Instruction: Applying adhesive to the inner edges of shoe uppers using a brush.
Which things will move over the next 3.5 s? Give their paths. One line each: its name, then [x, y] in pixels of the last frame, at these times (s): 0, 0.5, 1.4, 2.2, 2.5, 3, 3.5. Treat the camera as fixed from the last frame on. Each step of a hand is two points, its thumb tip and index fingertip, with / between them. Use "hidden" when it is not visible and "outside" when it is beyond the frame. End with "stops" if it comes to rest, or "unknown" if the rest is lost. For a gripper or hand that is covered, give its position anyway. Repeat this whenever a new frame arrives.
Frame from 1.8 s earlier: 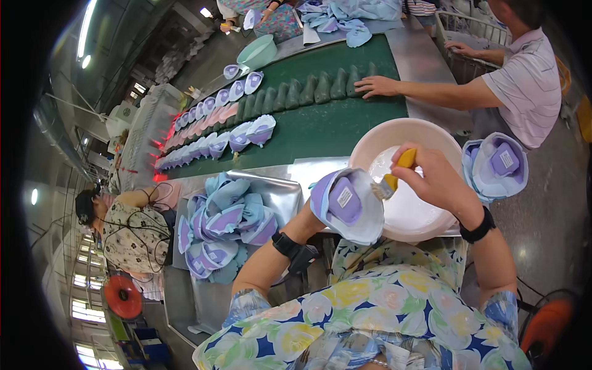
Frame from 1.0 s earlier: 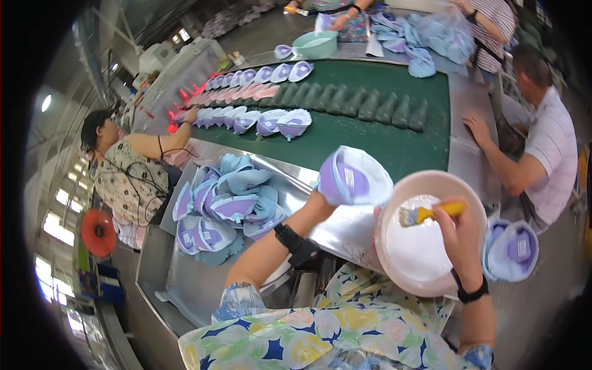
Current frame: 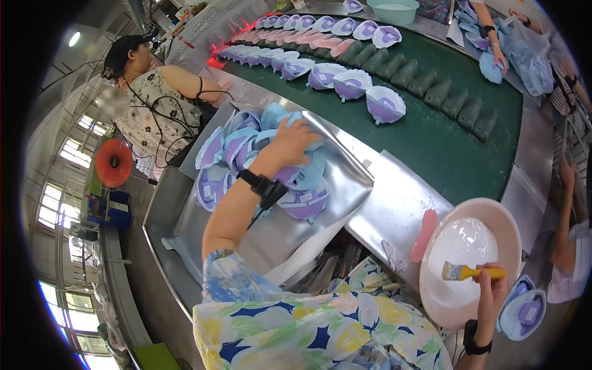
yellow-handled brush: [470, 273] [462, 266] [504, 267] [477, 268] [498, 278] [489, 261] [480, 264]
blue and purple shoe upper: [303, 165] [370, 198] [405, 190] [471, 243] [447, 242] [454, 276] [443, 227]
left hand: [310, 155]/[317, 139] [367, 171]/[370, 153] [377, 189]/[389, 172] [444, 225]/[457, 202] [441, 204]/[448, 208] [448, 232]/[462, 230] [428, 192]/[439, 187]
right hand: [485, 273]/[487, 266] [472, 265]/[475, 260] [509, 274]/[514, 265] [491, 266]/[490, 263] [499, 286]/[510, 277] [491, 267]/[498, 259] [476, 275]/[487, 266]

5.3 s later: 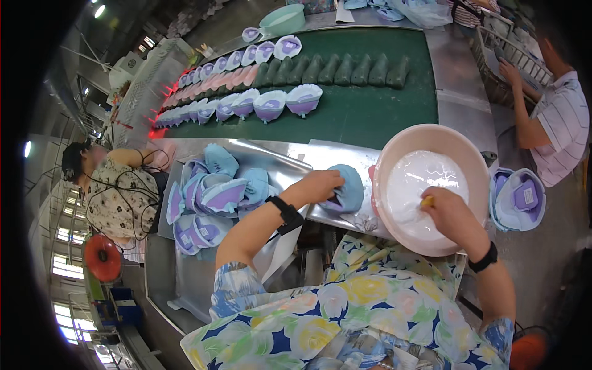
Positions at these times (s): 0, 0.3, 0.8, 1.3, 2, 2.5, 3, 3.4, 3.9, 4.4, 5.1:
yellow-handled brush: [425, 203] [463, 173] [455, 171] [449, 186] [432, 173] [430, 181] [461, 180] [449, 185] [456, 199] [460, 206] [457, 201]
blue and purple shoe upper: [342, 190] [338, 150] [391, 162] [384, 160] [412, 216] [410, 214] [399, 194] [363, 150] [318, 99] [299, 96] [299, 96]
blue and purple shoe upper: hidden hidden hidden hidden hidden hidden hidden hidden [366, 109] [382, 128] [367, 136]
left hand: [327, 191]/[343, 181] [322, 171]/[327, 154] [374, 177]/[373, 152] [364, 159]/[363, 134] [392, 181]/[416, 185] [390, 175]/[413, 176] [384, 170]/[396, 158] [354, 162]/[354, 147] [309, 114]/[299, 103] [384, 134]/[373, 110] [356, 120]/[351, 113]
right hand: [421, 210]/[423, 200] [471, 176]/[472, 165] [465, 164]/[467, 164] [461, 182]/[462, 176] [435, 186]/[440, 173] [435, 196]/[444, 180] [462, 191]/[467, 180] [455, 199]/[458, 185] [470, 206]/[472, 196] [472, 212]/[474, 202] [474, 202]/[472, 192]

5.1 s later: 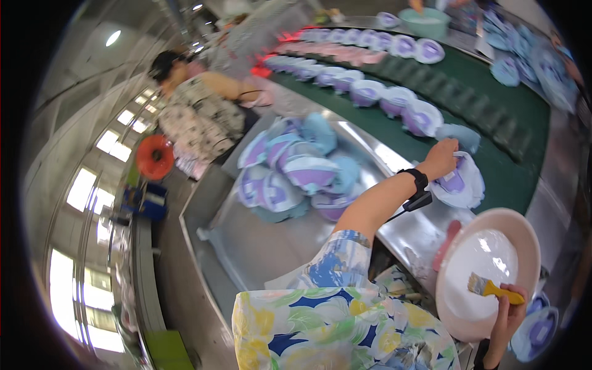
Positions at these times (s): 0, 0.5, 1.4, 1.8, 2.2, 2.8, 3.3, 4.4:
yellow-handled brush: [493, 290] [488, 292] [491, 321] [491, 301] [492, 308] [492, 297] [481, 266] [521, 275]
blue and purple shoe upper: [457, 180] [341, 205] stops
blue and purple shoe upper: [460, 138] [460, 138] [452, 111] [435, 118] [427, 114] [435, 160] [408, 218] [469, 256]
left hand: [454, 160]/[453, 151] [349, 194]/[349, 184] [467, 140]/[469, 126] [458, 140]/[460, 126] [456, 139]/[459, 124] [446, 191]/[460, 190] [427, 220]/[434, 214] [453, 230]/[459, 214]
right hand: [504, 299]/[509, 289] [501, 296]/[502, 286] [501, 329]/[506, 323] [503, 305]/[506, 297] [504, 311]/[508, 304] [507, 299]/[508, 294] [494, 268]/[495, 263] [526, 283]/[533, 275]

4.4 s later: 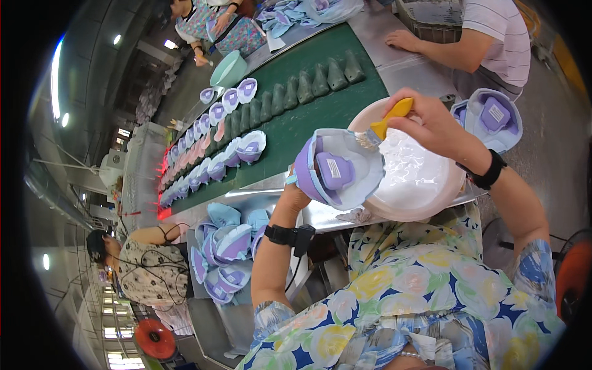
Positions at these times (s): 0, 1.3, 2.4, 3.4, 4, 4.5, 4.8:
yellow-handled brush: [384, 125] [361, 157] [407, 151] [390, 174] [408, 115] [411, 147] [422, 140]
blue and purple shoe upper: [339, 168] [363, 192] [278, 147] [263, 130] stops
blue and purple shoe upper: hidden hidden [316, 127] [326, 125] [354, 165] [346, 149] [353, 172]
left hand: [329, 171]/[326, 159] [350, 170]/[372, 163] [273, 151]/[273, 145] [315, 126]/[311, 118] [337, 168]/[335, 152] [336, 160]/[320, 141] [337, 164]/[345, 152]
right hand: [394, 121]/[394, 111] [371, 172]/[365, 158] [422, 149]/[418, 139] [391, 181]/[391, 173] [415, 112]/[417, 102] [415, 132]/[420, 132] [434, 146]/[434, 130]

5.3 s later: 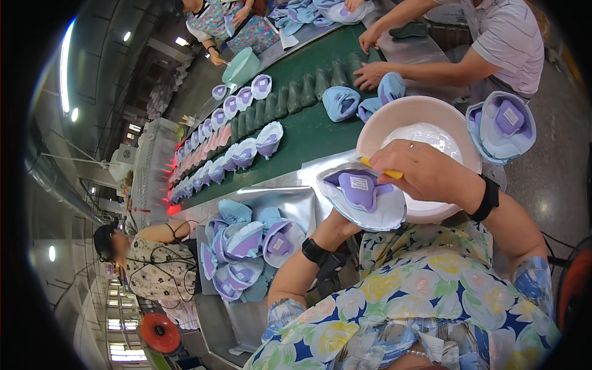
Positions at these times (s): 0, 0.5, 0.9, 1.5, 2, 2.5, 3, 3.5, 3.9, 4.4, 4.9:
yellow-handled brush: [377, 166] [371, 165] [395, 163] [397, 144] [410, 157] [437, 165] [438, 169] [423, 151] [341, 219] [409, 124] [451, 147]
blue and purple shoe upper: [362, 196] [361, 193] [364, 195] [358, 184] [292, 146] [287, 131] stops
bunch of blue and purple shoe uppers: [341, 103] [341, 103] [341, 103] [341, 103] [341, 103] [341, 106] [348, 122] [240, 215] [254, 211] [260, 192] [263, 192]
left hand: [355, 178]/[377, 173] [352, 175]/[376, 172] [349, 173]/[367, 167] [340, 165]/[350, 158] [290, 160]/[280, 148] [357, 111]/[332, 95] [354, 133]/[338, 119] [241, 212]/[227, 196] [262, 217]/[256, 212] [282, 201]/[283, 197] [327, 126]/[328, 110]
right hand: [385, 180]/[379, 169] [382, 180]/[374, 163] [400, 171]/[398, 159] [405, 158]/[404, 143] [422, 154]/[419, 143] [448, 162]/[448, 152] [450, 168]/[449, 159] [424, 162]/[421, 149] [306, 261]/[294, 245] [411, 150]/[398, 137] [452, 156]/[442, 141]

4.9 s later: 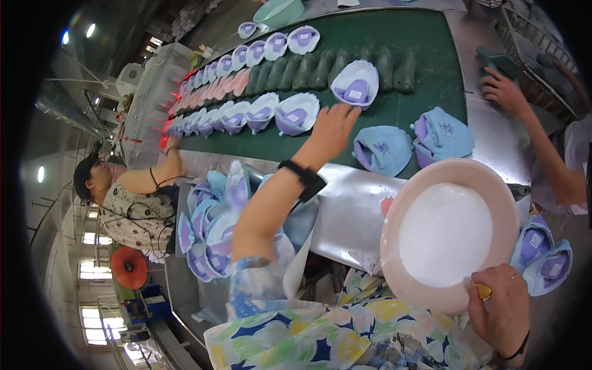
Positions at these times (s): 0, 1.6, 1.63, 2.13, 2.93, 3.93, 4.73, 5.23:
yellow-handled brush: [481, 290] [437, 245] [433, 250] [510, 244] [481, 266] [488, 283] [486, 269] [487, 260]
blue and purple shoe upper: [355, 85] [350, 155] [349, 159] [409, 231] [404, 215] [402, 260] [342, 139] [328, 111]
left hand: [351, 127]/[358, 108] [332, 140]/[338, 126] [329, 145]/[337, 131] [395, 203]/[407, 192] [388, 217]/[385, 181] [397, 231]/[414, 216] [330, 146]/[329, 131] [397, 118]/[412, 107]
right hand: [475, 295]/[478, 282] [434, 255]/[438, 244] [434, 259]/[437, 249] [517, 253]/[525, 237] [496, 265]/[498, 253] [490, 283]/[498, 273] [500, 276]/[505, 266] [495, 263]/[499, 254]

